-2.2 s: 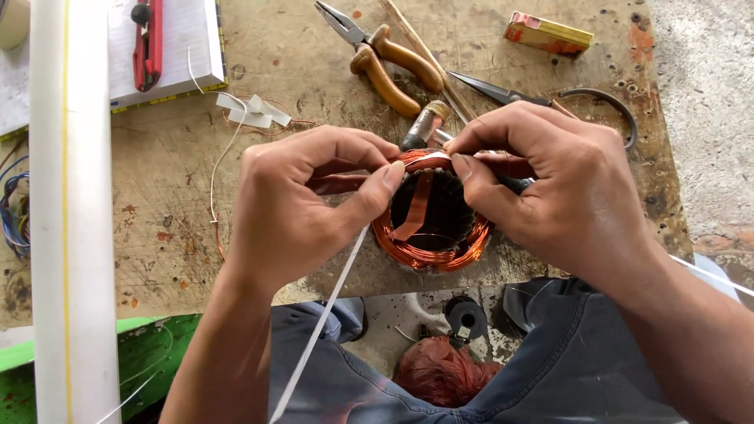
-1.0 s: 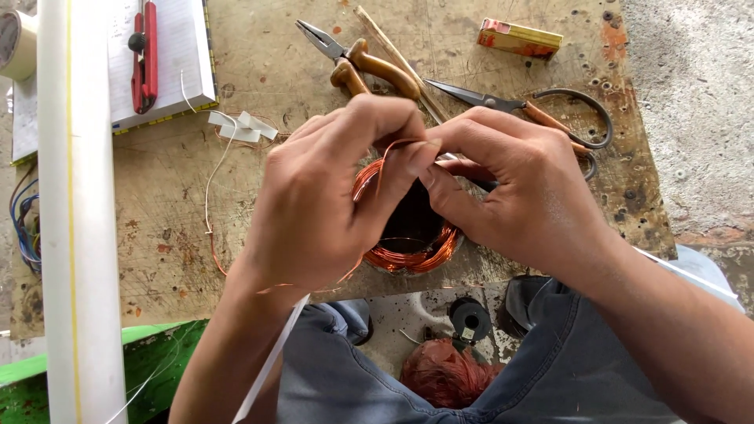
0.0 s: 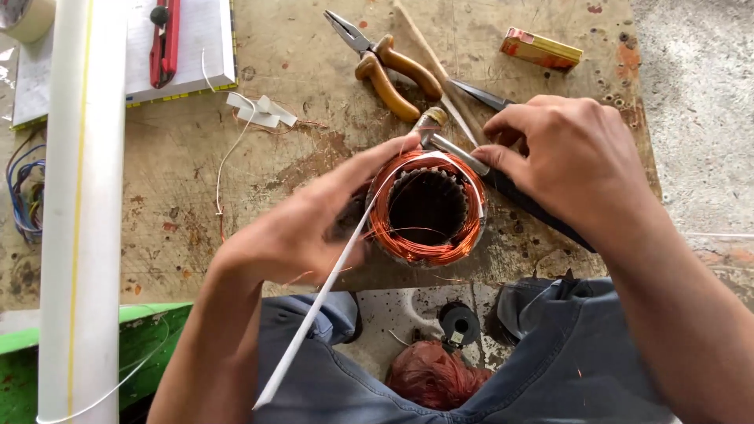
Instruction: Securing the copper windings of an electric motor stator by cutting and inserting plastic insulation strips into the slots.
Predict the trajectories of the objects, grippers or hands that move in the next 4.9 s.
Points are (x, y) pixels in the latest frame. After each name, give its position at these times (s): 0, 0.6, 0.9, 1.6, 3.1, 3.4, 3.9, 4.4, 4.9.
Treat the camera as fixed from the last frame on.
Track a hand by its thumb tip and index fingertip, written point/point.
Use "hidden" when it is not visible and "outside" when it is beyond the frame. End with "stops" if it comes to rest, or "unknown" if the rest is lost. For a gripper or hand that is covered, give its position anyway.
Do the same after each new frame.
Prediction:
white plastic insulation strip: (350, 247) (340, 265) (333, 255) (326, 261) (335, 243) (333, 251) (332, 263) (338, 260) (336, 253)
white plastic insulation strip: (695, 234) (465, 104) (457, 100) hidden (591, 69) stops
flat wooden stick: (442, 75) (442, 75) (442, 75) (442, 75) (686, 43) (619, 90) (604, 220) (577, 288) (614, 226)
left hand: (364, 249)/(411, 135) (434, 278)/(415, 148) (431, 281)/(416, 146) (427, 283)/(413, 158) (401, 162)/(421, 146) (415, 177)/(421, 156) (419, 163)/(413, 162) (423, 157)/(416, 166) (420, 151)/(415, 159)
right hand: (478, 161)/(493, 126) (465, 131)/(504, 133) (456, 122)/(495, 134) (451, 159)/(489, 142) outside/(705, 60) (676, 79)/(625, 73) (551, 245)/(523, 208) (484, 266)/(471, 231) (560, 233)/(531, 206)

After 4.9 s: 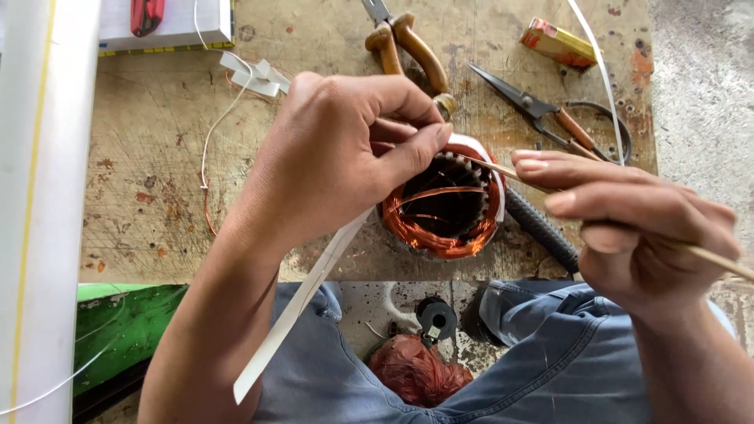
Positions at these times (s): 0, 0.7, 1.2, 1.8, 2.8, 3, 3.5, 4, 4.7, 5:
motor stator with copper windings: (443, 198) (444, 163) (446, 107) (440, 110) (429, 107) (432, 112) (434, 99) (433, 113) stops
white plastic insulation strip: (342, 241) (348, 206) (460, 92) (440, 103) (432, 110) (435, 115) (434, 102) (430, 118) (424, 117) (424, 116)
flat wooden stick: (636, 231) (571, 95) (514, 174) (502, 165) (505, 198) (507, 206) (508, 215) (484, 216) stops
left hand: (446, 135)/(437, 144) (443, 122)/(440, 116) (450, 92)/(441, 95) (436, 101)/(439, 100) (432, 96)/(438, 115) (435, 107)/(441, 115) (440, 87)/(439, 108) (434, 112)/(442, 117) (437, 116)/(439, 108) (439, 107)/(437, 112)
right hand: (592, 235)/(554, 204) (607, 183)/(605, 161) (575, 233)/(527, 208) (553, 213)/(517, 198) (556, 245)/(515, 217) (561, 258)/(513, 220) (562, 263)/(518, 225) (534, 245)/(494, 218) (535, 256)/(502, 225) (536, 261)/(503, 227)

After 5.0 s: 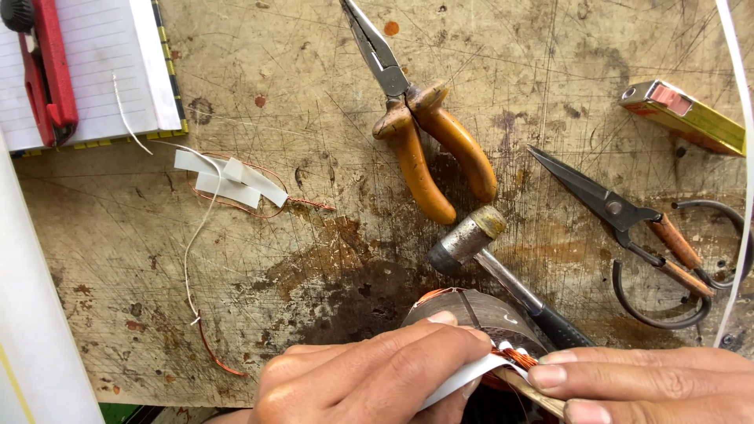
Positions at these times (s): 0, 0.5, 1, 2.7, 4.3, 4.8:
motor stator with copper windings: (477, 365) (473, 358) (484, 337) (489, 348) (480, 309) (486, 307)
white plastic insulation strip: (465, 377) (477, 370) (496, 366) (486, 367) hidden hidden
flat wooden stick: (542, 398) (563, 400) hidden hidden (493, 145) (493, 145)
left hand: (492, 380)/(487, 346) (487, 376)/(481, 339) (475, 385)/(495, 338) (495, 370)/(493, 341) (423, 351)/(439, 329) (438, 337)/(451, 334)
right hand: outside/(560, 412) outside/(571, 397) outside/(553, 411) (658, 297)/(643, 225) unknown

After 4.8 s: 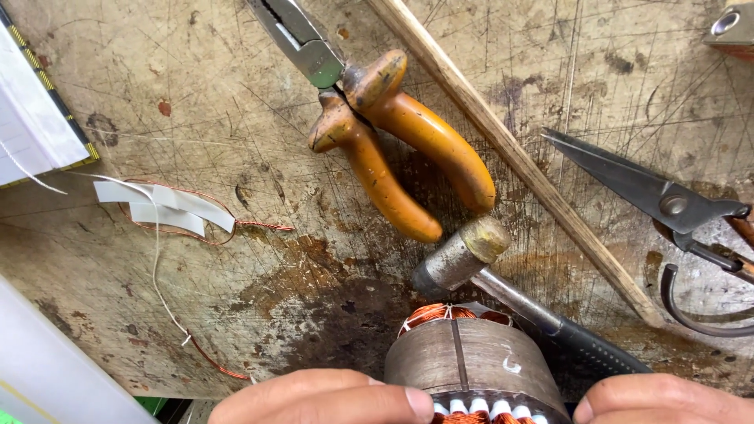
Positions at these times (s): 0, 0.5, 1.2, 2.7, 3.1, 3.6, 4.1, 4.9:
motor stator with copper windings: (474, 379) (477, 395) outside outside outside outside outside outside
left hand: outside/(430, 409) outside outside outside outside outside outside outside

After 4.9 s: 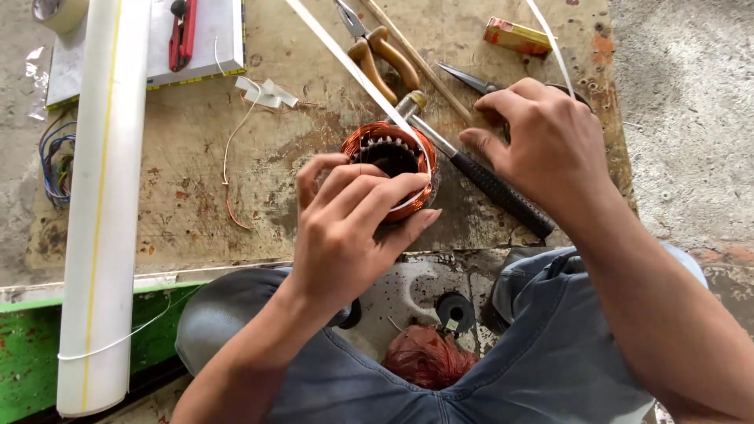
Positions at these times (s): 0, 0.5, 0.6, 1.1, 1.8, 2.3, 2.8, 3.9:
motor stator with copper windings: (390, 171) (384, 165) (387, 164) (385, 161) (376, 168) (378, 168) (379, 167) (365, 154)
white plastic insulation strip: (368, 85) (386, 84) (391, 84) (391, 80) (398, 116) (401, 118) (401, 120) (396, 89)
flat wooden stick: (426, 71) (507, 67) (538, 101) (592, 143) (568, 184) (569, 184) (566, 176) (529, 196)
left hand: (437, 207)/(423, 183) (407, 190)/(405, 194) (406, 187)/(404, 193) (423, 196)/(410, 187) (407, 204)/(399, 197) (400, 195)/(395, 196) (398, 196)/(393, 198) (383, 201)/(385, 187)
right hand: (466, 137)/(484, 110) (532, 112)/(522, 100) (542, 109)/(538, 97) (527, 165)/(534, 142) (486, 203)/(494, 180) (466, 204)/(484, 180) (458, 200)/(466, 190) (458, 186)/(443, 192)

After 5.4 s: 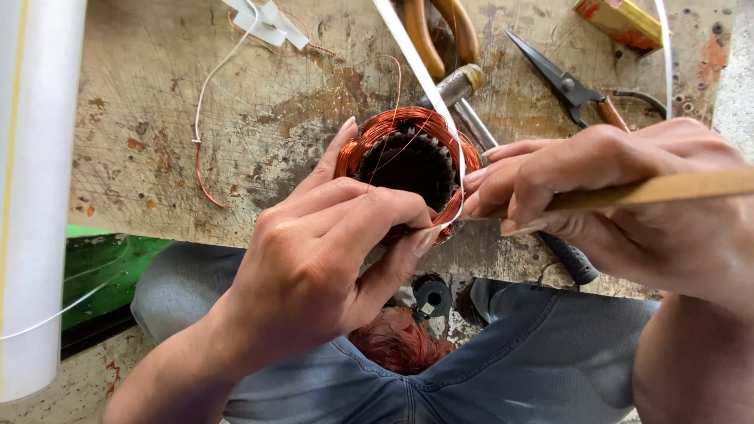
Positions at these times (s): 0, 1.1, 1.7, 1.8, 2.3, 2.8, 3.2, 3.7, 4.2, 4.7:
white plastic insulation strip: (424, 77) (431, 79) (429, 86) (423, 81) (426, 72) (446, 79) (453, 74) (459, 68) (467, 73) (468, 86)
flat wooden stick: (660, 188) (688, 242) (679, 308) (674, 286) (655, 305) (582, 53) (384, 50) stops
left hand: (423, 223)/(420, 224) (427, 228)/(420, 231) (421, 225)/(416, 232) (422, 226)/(418, 229) (417, 226)/(423, 231) (412, 235)/(417, 233) (415, 227)/(422, 221) (420, 226)/(427, 219) (430, 241)/(436, 226) (431, 246)/(436, 229)
right hand: (535, 222)/(521, 209) (541, 252)/(502, 240) (520, 273)/(493, 267) (520, 268)/(495, 261) (493, 254)/(482, 254) (575, 120)/outside (466, 224)/(456, 194) (466, 222)/(443, 197) (468, 212)/(438, 191) (484, 181)/(507, 111)

